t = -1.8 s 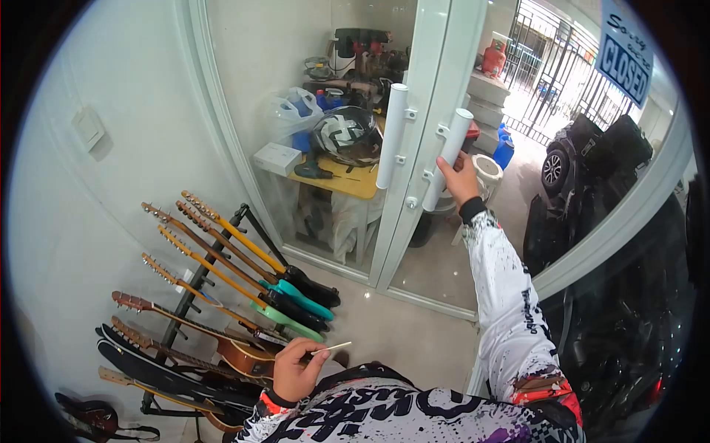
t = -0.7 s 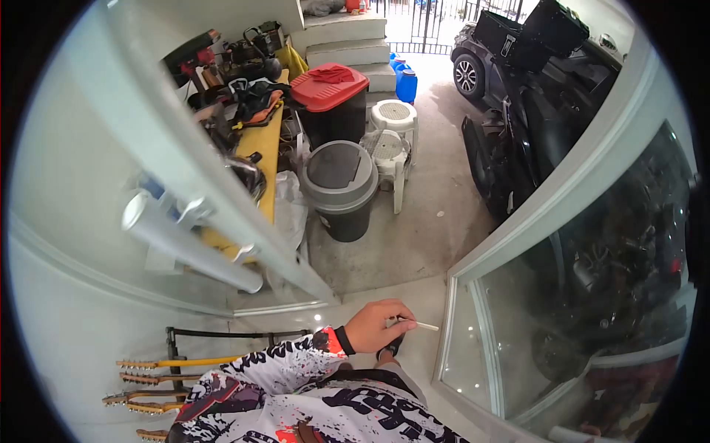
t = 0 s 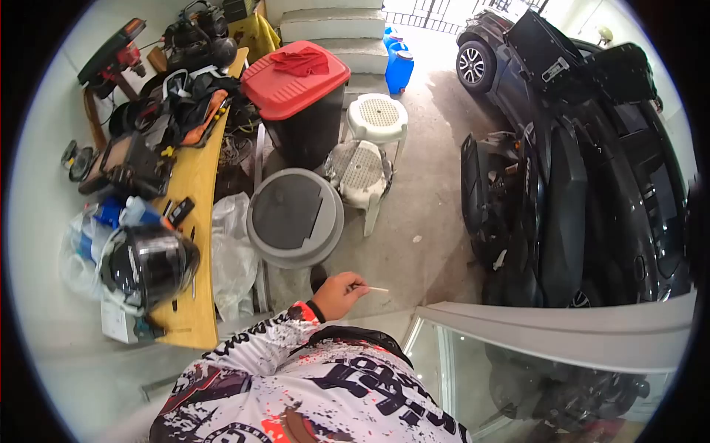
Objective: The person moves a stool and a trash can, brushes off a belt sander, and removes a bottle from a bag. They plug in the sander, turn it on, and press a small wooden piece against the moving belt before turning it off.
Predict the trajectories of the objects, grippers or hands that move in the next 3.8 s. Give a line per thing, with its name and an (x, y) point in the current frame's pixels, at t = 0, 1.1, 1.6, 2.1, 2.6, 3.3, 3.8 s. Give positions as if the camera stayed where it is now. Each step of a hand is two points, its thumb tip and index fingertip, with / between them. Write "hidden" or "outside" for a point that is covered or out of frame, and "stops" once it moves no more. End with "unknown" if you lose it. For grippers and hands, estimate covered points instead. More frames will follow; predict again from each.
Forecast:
small pale wooden piece: (376, 289) (355, 205) (345, 229) (329, 168) (378, 123) hidden hidden
stained perforated plastic stool: (359, 169) (356, 181) (362, 152) (434, 69) (388, 92) (382, 114) (382, 114)
left hand: (366, 287)/(363, 283) (352, 202)/(351, 212) (341, 229)/(339, 234) (326, 167)/(323, 174) (373, 120)/(371, 126) (377, 217)/(375, 219) (366, 246)/(361, 247)
right hand: (444, 359)/(447, 356) (395, 178)/(384, 187) (402, 136)/(390, 144) (474, 63)/(466, 66) (411, 80)/(403, 84) (376, 153)/(375, 152) (335, 200)/(335, 195)

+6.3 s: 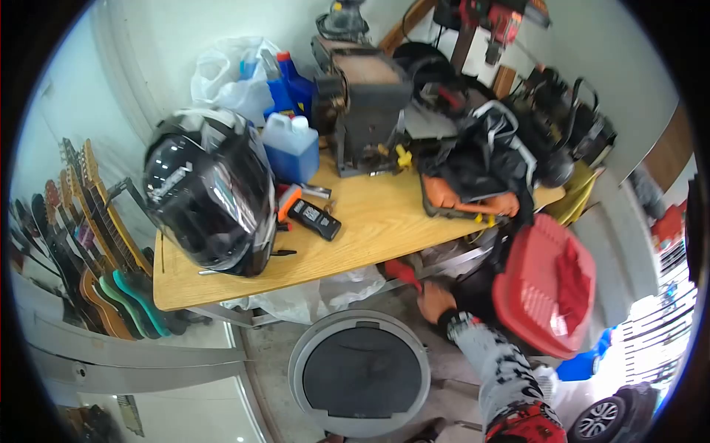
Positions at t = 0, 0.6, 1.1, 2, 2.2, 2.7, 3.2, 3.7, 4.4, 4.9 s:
gray swing-lid trash can: (359, 372) (359, 372) (359, 372) (359, 372) (359, 372) (359, 372) (359, 372) (359, 372) (359, 379) outside
red hand brush: hidden (389, 22) (363, 28) (450, 16) (365, 22) (389, 26) (491, 56) (464, 391) (434, 387) outside

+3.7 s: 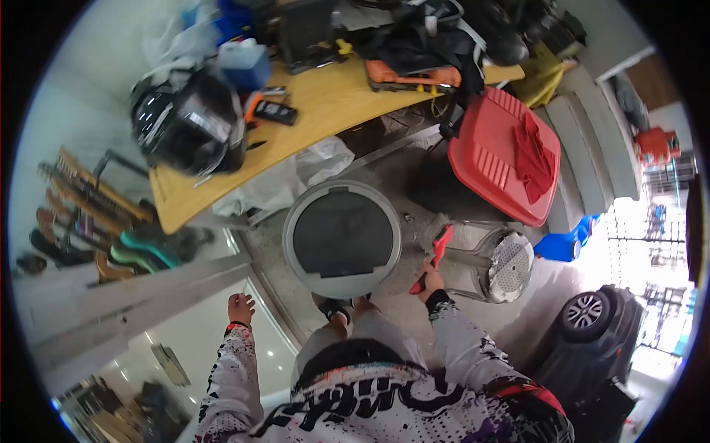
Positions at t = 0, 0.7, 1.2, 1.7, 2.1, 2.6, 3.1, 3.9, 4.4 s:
small pale wooden piece: hidden hidden hidden hidden (670, 218) (648, 266) (638, 267) (632, 216) (611, 205)
gray swing-lid trash can: (342, 238) (343, 244) (412, 295) (611, 333) (666, 280) (645, 301) (635, 304) (633, 240) (613, 220)
red hand brush: (438, 248) (414, 246) (483, 324) (634, 377) (640, 352) (642, 336) (643, 325) (645, 248) (622, 218)
left hand: (241, 290)/(243, 291) (282, 221)/(288, 219) (353, 237)/(361, 236) (606, 263)/(604, 261) (668, 221)/(666, 221) (647, 267)/(645, 268) (639, 265)/(636, 267) (632, 215)/(631, 217) (611, 205)/(610, 206)
right hand: (424, 257)/(423, 259) (406, 255)/(398, 260) (473, 336)/(462, 331) (627, 383)/(619, 377) unknown

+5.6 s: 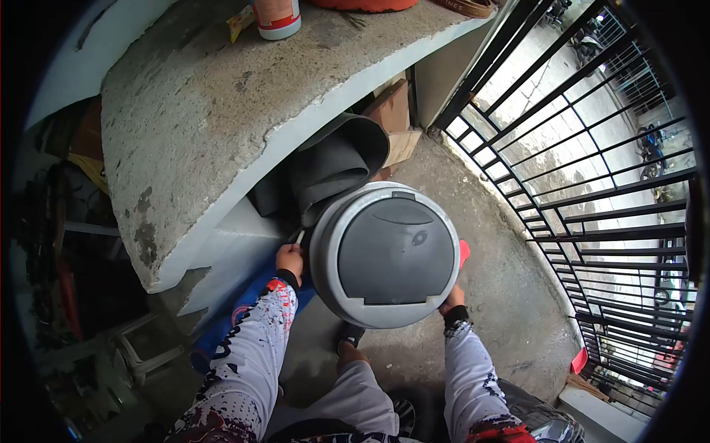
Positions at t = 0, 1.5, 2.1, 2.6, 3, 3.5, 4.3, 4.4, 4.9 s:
small pale wooden piece: (300, 238) (280, 259) (263, 329) (213, 427) outside (127, 411) (100, 393) (100, 394) (70, 368)
gray swing-lid trash can: (385, 255) (399, 230) (400, 238) stops
red hand brush: (464, 254) (426, 299) (429, 323) (416, 401) (230, 389) (153, 350) (64, 354) (63, 354) (45, 321)
left hand: (295, 240)/(297, 241) (279, 262)/(280, 263) (254, 330)/(254, 331) (209, 429)/(209, 428) outside (126, 409)/(130, 412) (99, 390)/(103, 394) (100, 391)/(103, 395) (70, 364)/(71, 366)
right hand: (446, 271)/(442, 271) (410, 292)/(404, 285) (415, 323)/(409, 323) (397, 421)/(398, 400) (251, 417)/(258, 403) (164, 379)/(171, 368) (70, 372)/(72, 370) (68, 371)/(68, 366) (49, 335)/(49, 329)

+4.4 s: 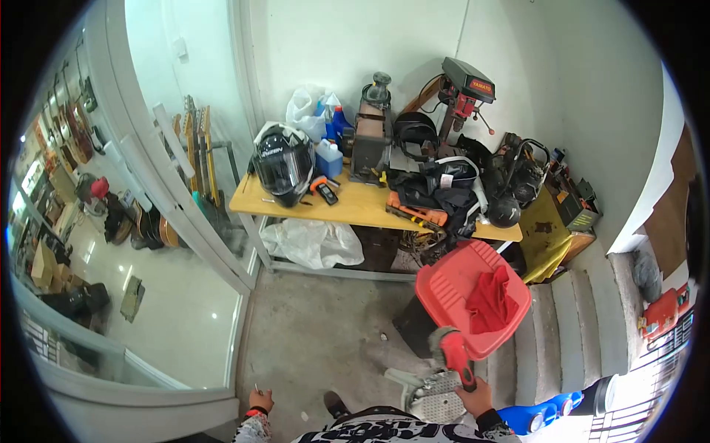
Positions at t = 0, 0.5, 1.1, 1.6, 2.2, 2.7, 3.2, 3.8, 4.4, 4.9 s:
small pale wooden piece: (256, 388) (243, 301) hidden hidden (294, 32) (258, 93) hidden hidden hidden (346, 119)
red hand brush: (455, 352) (420, 251) (456, 184) (453, 240) (455, 208) (435, 177) (434, 174) (387, 123) (370, 99) (376, 87)
gray palm sander with wrapped cord: (378, 90) (378, 90) (378, 90) (380, 86) (315, 52) (270, 103) (278, 119) stops
left hand: (271, 388)/(263, 392) (260, 302)/(249, 302) (369, 83)/(349, 75) (389, 85)/(373, 75) (323, 45)/(302, 39) (278, 98)/(261, 94) (283, 122)/(273, 110) (268, 107)/(260, 97) (354, 121)/(340, 110) (363, 128)/(344, 114)
right hand: (457, 387)/(468, 380) (421, 282)/(431, 278) (447, 203)/(454, 205) (418, 254)/(419, 262) (428, 226)/(437, 230) (418, 194)/(427, 199) (414, 188)/(424, 188) (390, 131)/(397, 136) (385, 96)/(394, 105) (390, 85)/(400, 91)

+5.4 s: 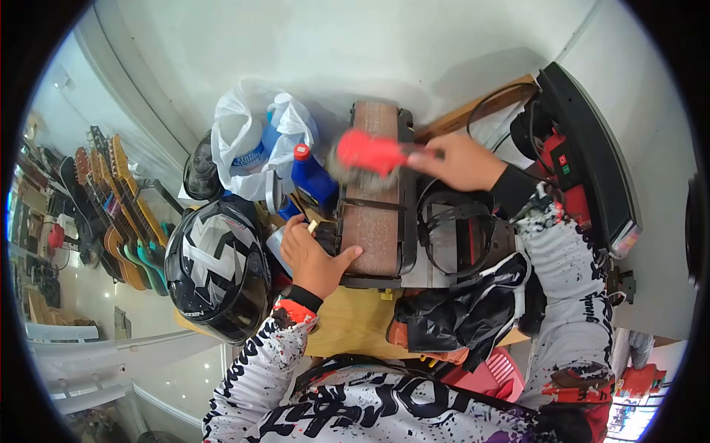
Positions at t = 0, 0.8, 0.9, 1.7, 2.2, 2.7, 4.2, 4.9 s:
red hand brush: (372, 153) (419, 138) (427, 117) (394, 149) (405, 219) (356, 241) (384, 106) (390, 94)
left hand: (356, 248)/(310, 224) (355, 237)/(308, 210) (354, 235)/(307, 208) (356, 242)/(311, 221) (355, 240)/(310, 219) (356, 241)/(311, 218) stops
right hand: (413, 157)/(433, 159) (432, 152)/(454, 160) (442, 143)/(462, 149) (419, 164)/(443, 168) (449, 256)/(470, 240) (415, 277)/(445, 263) (420, 119)/(437, 139) (424, 131)/(441, 158)

